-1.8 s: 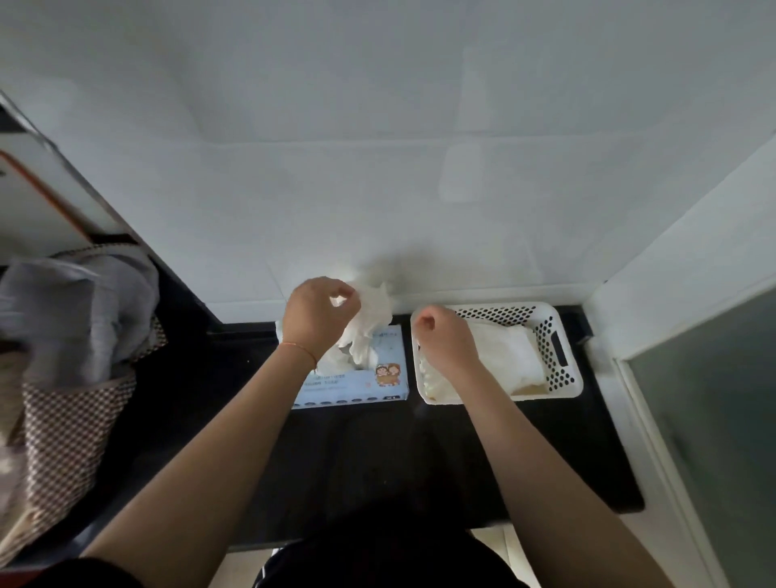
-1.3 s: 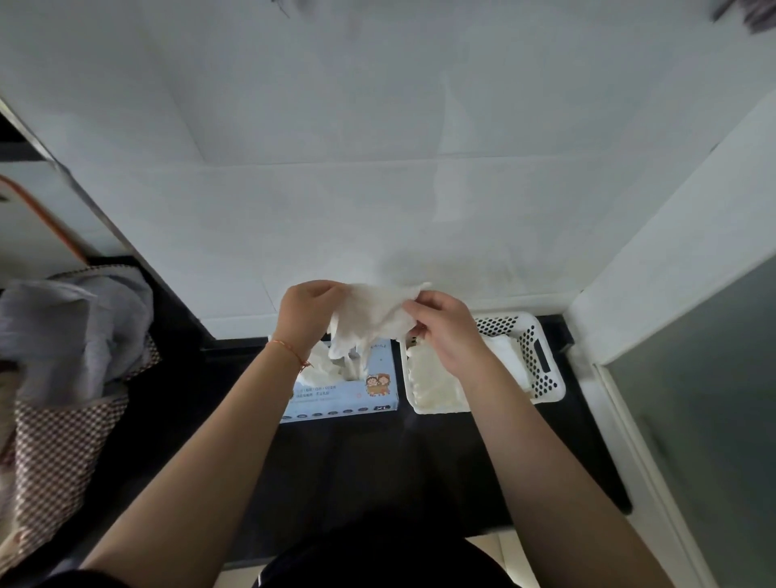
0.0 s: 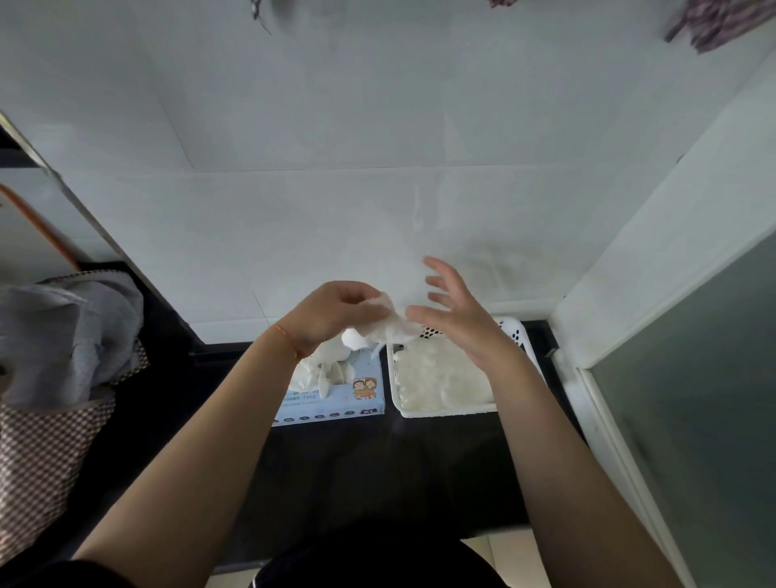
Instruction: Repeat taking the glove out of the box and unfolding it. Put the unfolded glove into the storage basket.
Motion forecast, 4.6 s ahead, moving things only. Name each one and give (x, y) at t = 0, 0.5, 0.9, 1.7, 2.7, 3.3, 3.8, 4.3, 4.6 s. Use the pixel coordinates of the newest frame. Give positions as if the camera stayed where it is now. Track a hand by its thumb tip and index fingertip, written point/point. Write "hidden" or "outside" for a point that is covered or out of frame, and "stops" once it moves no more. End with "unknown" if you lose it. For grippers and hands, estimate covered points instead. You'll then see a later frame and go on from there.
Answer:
white disposable glove: (386, 327) (392, 348) (416, 321) (417, 334) (468, 358) (467, 360) (447, 358) stops
white disposable glove: hidden hidden hidden hidden (335, 342) (335, 342) (327, 348) (301, 310) (315, 326)
left hand: (386, 310)/(388, 315) (372, 315)/(385, 315) (405, 328)/(403, 312) (395, 321)/(390, 328) (468, 390)/(452, 351) (465, 382)/(453, 345) (307, 348)/(305, 345) (257, 299)/(261, 308) (279, 316)/(302, 301)
right hand: (406, 307)/(422, 259) (412, 333)/(421, 329) (419, 302)/(422, 299) (460, 298)/(459, 303) (495, 351)/(495, 343) (488, 349)/(485, 336) (355, 350)/(346, 335) (326, 313)/(327, 311) (315, 293)/(318, 292)

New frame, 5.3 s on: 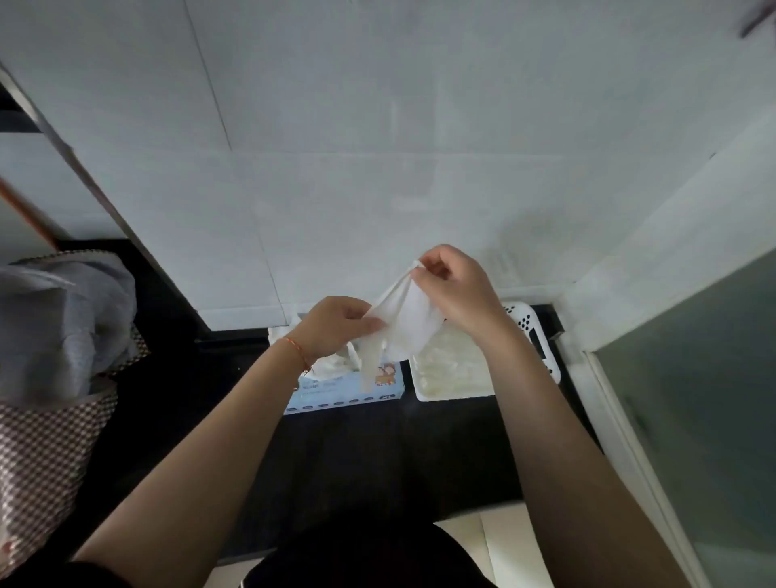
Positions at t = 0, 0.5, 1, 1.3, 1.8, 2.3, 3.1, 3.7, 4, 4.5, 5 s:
white disposable glove: (400, 321) (450, 343) (475, 353) (490, 353) (470, 352) (482, 355) stops
white disposable glove: hidden hidden (306, 351) (306, 351) (306, 351) (306, 351) (322, 332) (324, 322) (306, 336) (311, 331) (318, 350)
left hand: (380, 321)/(380, 328) (411, 319)/(409, 331) (442, 321)/(445, 322) (486, 359)/(474, 333) (476, 371)/(456, 325) (405, 348)/(397, 321) (309, 304)/(302, 328) (276, 294)/(277, 321) (278, 301)/(288, 307) (287, 292)/(285, 310) (335, 313)/(332, 312)
right hand: (415, 269)/(417, 271) (493, 287)/(498, 297) (518, 321)/(520, 328) (516, 320)/(518, 329) (487, 353)/(484, 334) (430, 331)/(429, 316) (327, 319)/(337, 312) (380, 301)/(375, 306) (332, 304)/(345, 291) (335, 294)/(329, 290) (361, 288)/(344, 284)

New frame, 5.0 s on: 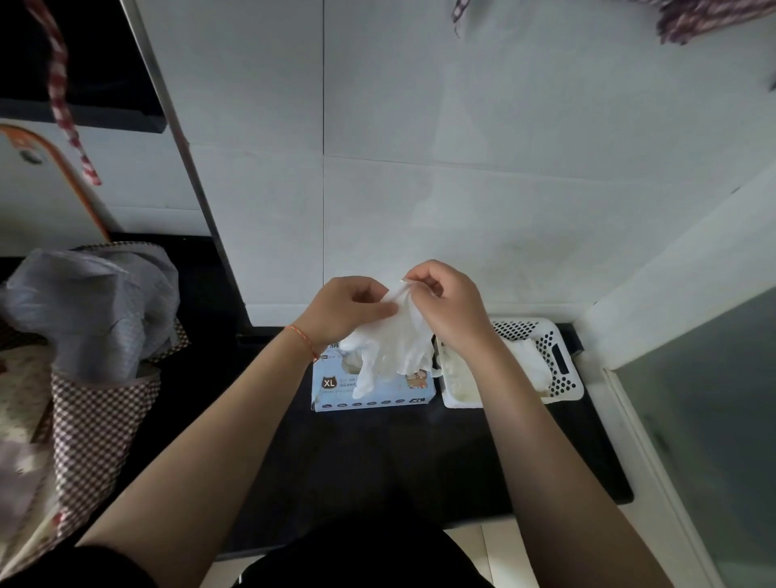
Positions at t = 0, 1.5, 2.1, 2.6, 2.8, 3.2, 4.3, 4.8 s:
white disposable glove: (388, 337) (486, 366) (515, 362) (493, 370) stops
white disposable glove: hidden (385, 350) (385, 350) (385, 350) (410, 345) (403, 337) (418, 329) (450, 320)
left hand: (392, 309)/(389, 308) (471, 330)/(471, 338) (511, 377)/(497, 345) (486, 345)/(480, 336) (425, 336)/(415, 330) (389, 308)/(394, 312) (437, 305)/(435, 304) (443, 305)/(442, 301)
right hand: (420, 287)/(405, 282) (533, 341)/(527, 339) (538, 343)/(533, 344) (531, 335)/(534, 334) (506, 338)/(506, 338) (454, 325)/(452, 328) (437, 312)/(432, 285) (449, 308)/(453, 300)

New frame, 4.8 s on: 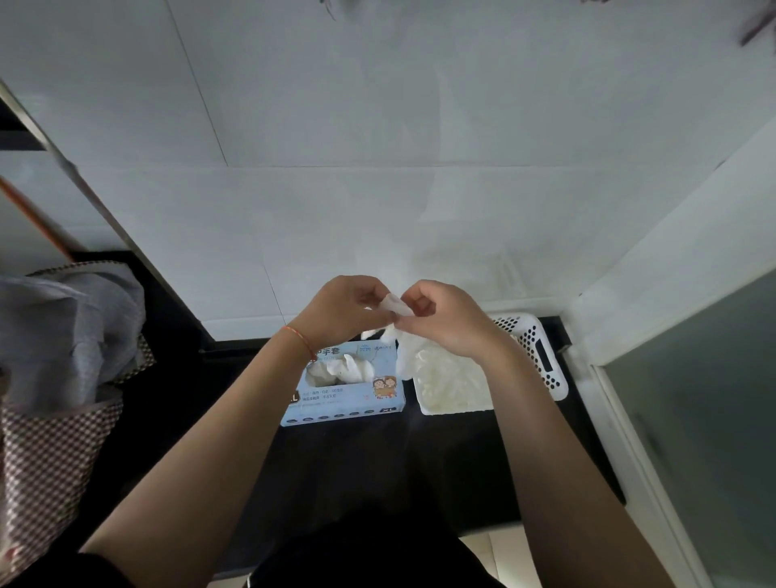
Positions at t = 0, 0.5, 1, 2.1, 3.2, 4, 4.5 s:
white disposable glove: (403, 330) (423, 320) (464, 319) (476, 369) (481, 364) stops
left hand: (391, 315)/(388, 311) (390, 324)/(399, 334) (449, 336)/(445, 333) (455, 343)/(460, 330) (392, 364)/(368, 323) (335, 391)/(301, 339) (326, 396)/(301, 341)
right hand: (394, 319)/(400, 310) (430, 281)/(433, 289) (476, 284)/(477, 290) (517, 338)/(515, 342) (410, 341)/(411, 343) (351, 326)/(356, 330) (367, 336)/(374, 335)

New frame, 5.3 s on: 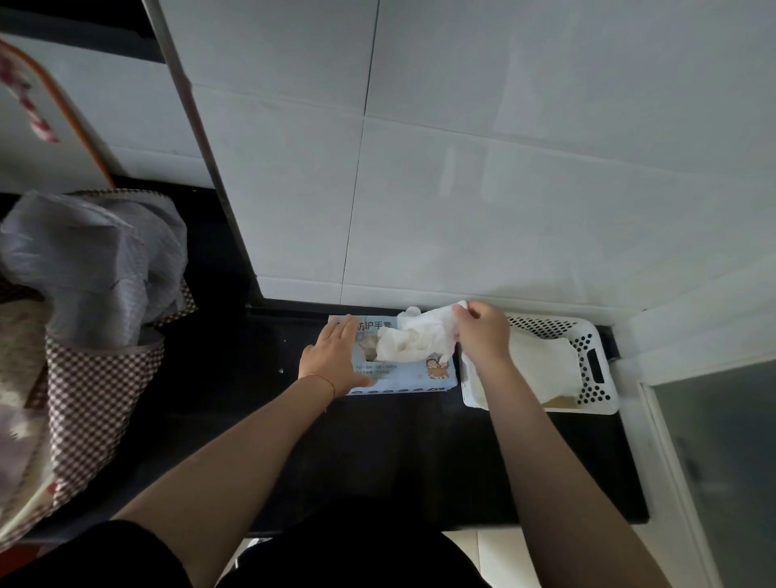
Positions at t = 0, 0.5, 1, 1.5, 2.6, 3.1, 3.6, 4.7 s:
white disposable glove: (424, 332) (411, 328) (418, 306) (395, 336) (445, 291) (438, 315) (418, 324) (487, 337)
bunch of white disposable gloves: hidden hidden (395, 355) (378, 344) (378, 343) (379, 353) stops
left hand: (374, 378)/(354, 315) (374, 379)/(353, 311) (363, 322)/(361, 302) (337, 304)/(325, 326) (359, 296)/(355, 286) (443, 292)/(432, 290) (435, 295)/(436, 283) (474, 327)/(456, 336)
right hand: (460, 308)/(465, 325) (418, 320)/(432, 331) (426, 293)/(434, 305) (428, 309)/(436, 311) (478, 281)/(461, 278) (469, 284)/(448, 285) (434, 306)/(437, 300) (564, 321)/(566, 337)

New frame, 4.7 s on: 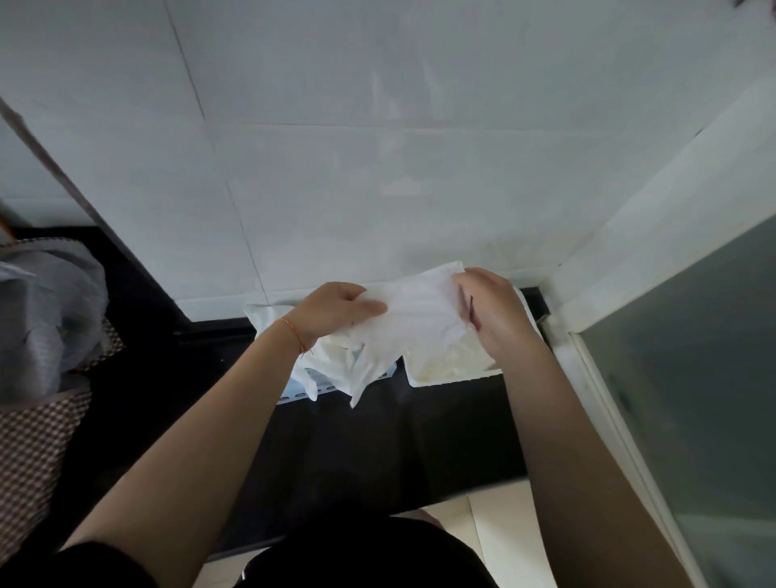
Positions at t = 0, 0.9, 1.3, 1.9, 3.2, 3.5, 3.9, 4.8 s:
white disposable glove: (406, 315) (474, 336) (478, 336) (472, 339) (480, 338) stops
bunch of white disposable gloves: (321, 360) (321, 360) (321, 360) (321, 360) (321, 360) (326, 352) (331, 344) (337, 353)
white disposable glove: hidden hidden hidden hidden hidden hidden (331, 308) (353, 309)
left hand: (383, 307)/(370, 318) (450, 315)/(453, 295) (472, 361)/(455, 319) (476, 367)/(458, 314) (362, 332)/(353, 305) (320, 329)/(317, 325) (325, 302)/(314, 310) (343, 274)/(340, 298)
right hand: (460, 284)/(460, 297) (505, 312)/(498, 307) (506, 322)/(499, 312) (491, 324)/(489, 306) (406, 322)/(399, 318) (343, 346)/(340, 325) (352, 297)/(352, 302) (341, 315)/(356, 280)

